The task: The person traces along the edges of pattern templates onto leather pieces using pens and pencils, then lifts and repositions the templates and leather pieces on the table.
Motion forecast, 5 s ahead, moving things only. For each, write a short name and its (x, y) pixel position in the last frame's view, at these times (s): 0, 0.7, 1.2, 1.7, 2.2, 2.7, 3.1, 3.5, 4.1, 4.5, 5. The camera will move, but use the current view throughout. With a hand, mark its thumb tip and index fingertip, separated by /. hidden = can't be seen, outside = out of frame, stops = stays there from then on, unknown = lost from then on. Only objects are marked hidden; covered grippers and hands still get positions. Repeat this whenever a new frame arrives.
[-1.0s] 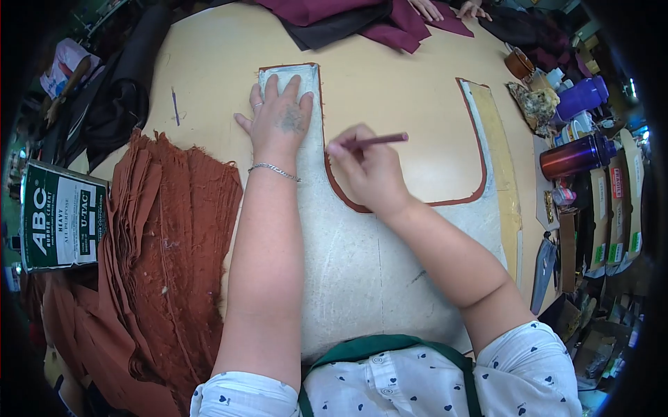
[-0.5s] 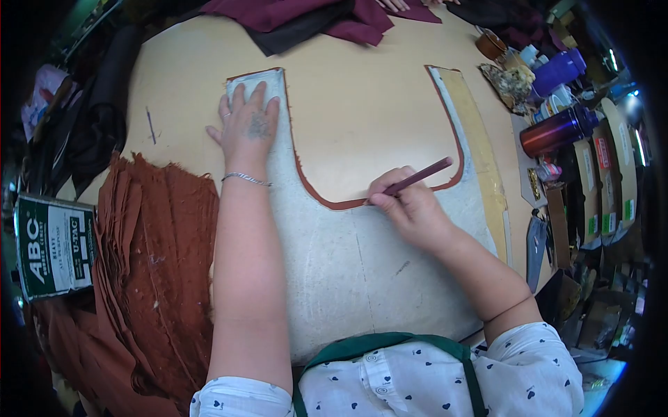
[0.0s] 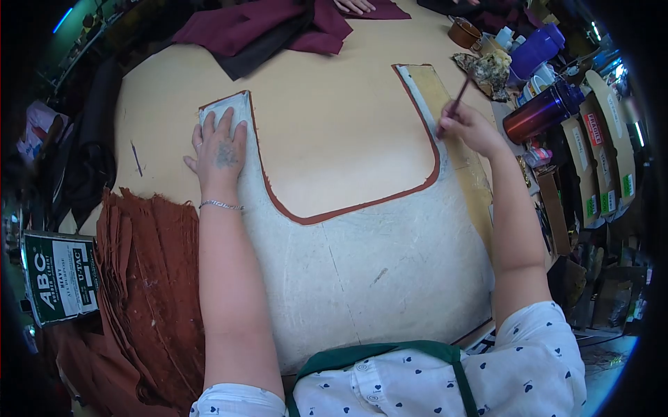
maroon pen: (454, 106) (437, 49) (427, 45) (437, 48) (470, 71) (508, 150) (509, 161) (534, 273) (482, 90) (463, 70) (492, 125)
left hand: (241, 126)/(228, 112) (381, 100)/(377, 92) (436, 113)/(418, 83) (437, 115)/(417, 83) (442, 123)/(419, 84) (441, 123)/(420, 84) (497, 238)/(489, 197) (494, 242)/(489, 197) (470, 132)/(455, 101) unknown
right hand: (442, 118)/(443, 118) (418, 47)/(418, 52) (411, 49)/(413, 52) (423, 49)/(427, 52) (450, 68)/(451, 73) (485, 138)/(487, 143) (492, 151)/(492, 156) (519, 262)/(518, 264) (467, 81)/(466, 86) (444, 65)/(447, 69) (474, 114)/(474, 116)

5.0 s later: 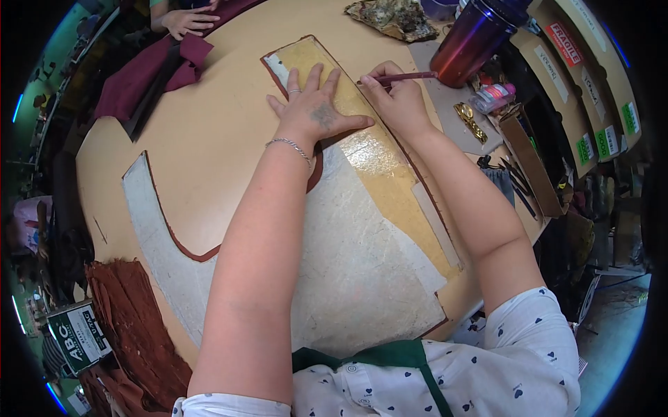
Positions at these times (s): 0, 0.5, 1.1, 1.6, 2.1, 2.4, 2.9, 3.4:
maroon pen: (396, 78) (351, 29) (414, 116) (461, 205) (509, 298) (496, 241) (482, 248) (479, 262)
grey and yellow U-shaped pattern template: (261, 261) (261, 261) (261, 261) (261, 261) (261, 261) (261, 261) (279, 287) (306, 294)
right hand: (360, 76)/(368, 76) (323, 34)/(333, 36) (386, 109)/(389, 110) (439, 191)/(443, 189) (490, 287)/(492, 286) (485, 255)/(480, 247) (463, 271)/(465, 254) (472, 282)/(473, 263)

